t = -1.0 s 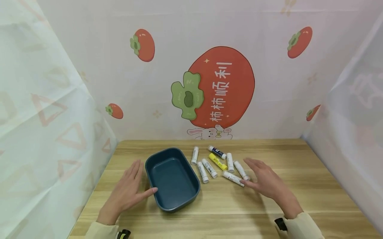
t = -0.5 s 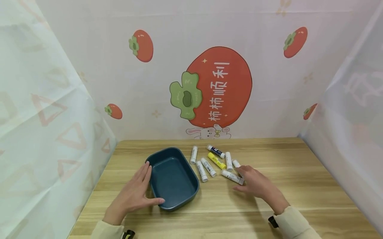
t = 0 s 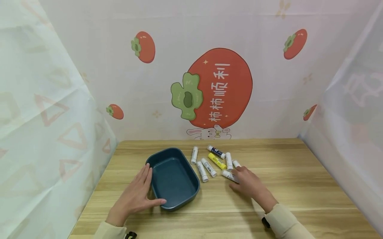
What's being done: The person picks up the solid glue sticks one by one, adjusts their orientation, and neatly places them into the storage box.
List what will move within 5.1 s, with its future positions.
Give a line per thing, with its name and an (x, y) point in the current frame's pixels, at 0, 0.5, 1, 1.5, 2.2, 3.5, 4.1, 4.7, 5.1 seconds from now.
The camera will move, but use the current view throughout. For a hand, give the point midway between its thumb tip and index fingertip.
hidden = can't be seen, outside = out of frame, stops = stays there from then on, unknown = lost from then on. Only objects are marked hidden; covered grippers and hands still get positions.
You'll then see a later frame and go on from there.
white glue stick: (230, 177) (229, 176) (226, 171) (209, 167) (176, 178) (178, 200) stops
right hand: (229, 180) (229, 181) (225, 174) (209, 171) (176, 181) (177, 201) (177, 194) (201, 166) (208, 170)

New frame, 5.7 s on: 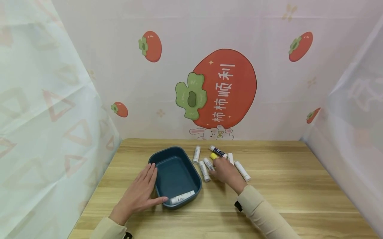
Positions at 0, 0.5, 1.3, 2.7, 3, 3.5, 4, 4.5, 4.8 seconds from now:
white glue stick: (210, 166) (210, 165) (211, 161) (179, 172) (176, 179) (177, 192) stops
right hand: (209, 174) (211, 173) (212, 168) (181, 174) (177, 180) (179, 192) (180, 193) (196, 168) (204, 173)

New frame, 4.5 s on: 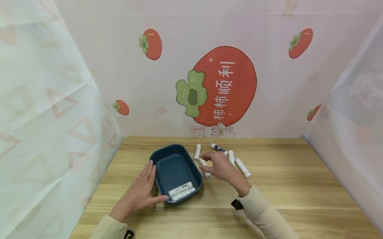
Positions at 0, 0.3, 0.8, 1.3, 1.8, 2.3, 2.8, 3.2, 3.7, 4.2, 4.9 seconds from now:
white glue stick: (205, 168) (205, 168) (205, 168) (207, 163) (205, 153) (191, 156) (178, 170) (176, 178) (178, 182) stops
right hand: (197, 165) (204, 170) (204, 177) (208, 166) (207, 157) (193, 158) (180, 169) (177, 176) (180, 181) (183, 183) (203, 154)

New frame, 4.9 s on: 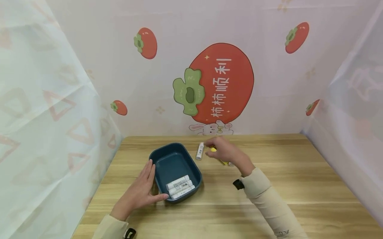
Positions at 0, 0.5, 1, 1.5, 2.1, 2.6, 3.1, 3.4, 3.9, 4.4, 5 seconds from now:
white glue stick: (242, 165) (242, 165) (242, 165) (240, 163) (244, 161) (245, 155) (226, 150) (212, 151) (186, 159) (172, 171) (173, 174)
right hand: (201, 152) (229, 153) (242, 164) (244, 173) (248, 165) (249, 157) (231, 152) (216, 153) (190, 158) (174, 167) (175, 173)

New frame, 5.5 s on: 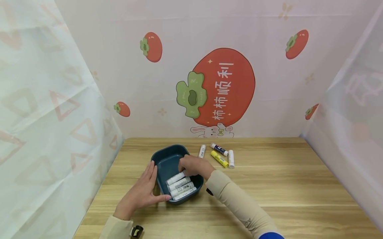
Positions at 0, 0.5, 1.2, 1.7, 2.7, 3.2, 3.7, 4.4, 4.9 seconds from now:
white glue stick: (231, 159) (231, 159) (231, 159) (231, 158) (232, 157) (234, 158) (234, 155) (221, 149) (199, 153)
right hand: (180, 176) (180, 178) (190, 163) (218, 159) (231, 165) (237, 165) (235, 159) (222, 152) (202, 154)

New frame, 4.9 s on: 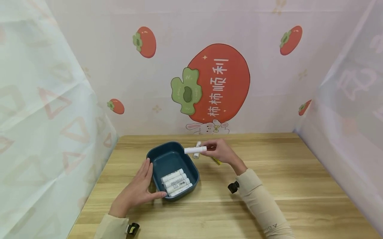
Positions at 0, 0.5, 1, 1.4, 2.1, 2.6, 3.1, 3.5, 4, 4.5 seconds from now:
white glue stick: (195, 150) (176, 157) (170, 165) (169, 169) (170, 171) stops
right hand: (197, 151) (178, 156) (171, 163) (169, 166) (172, 169) (174, 165) (195, 154) (212, 157) (217, 163) (218, 162)

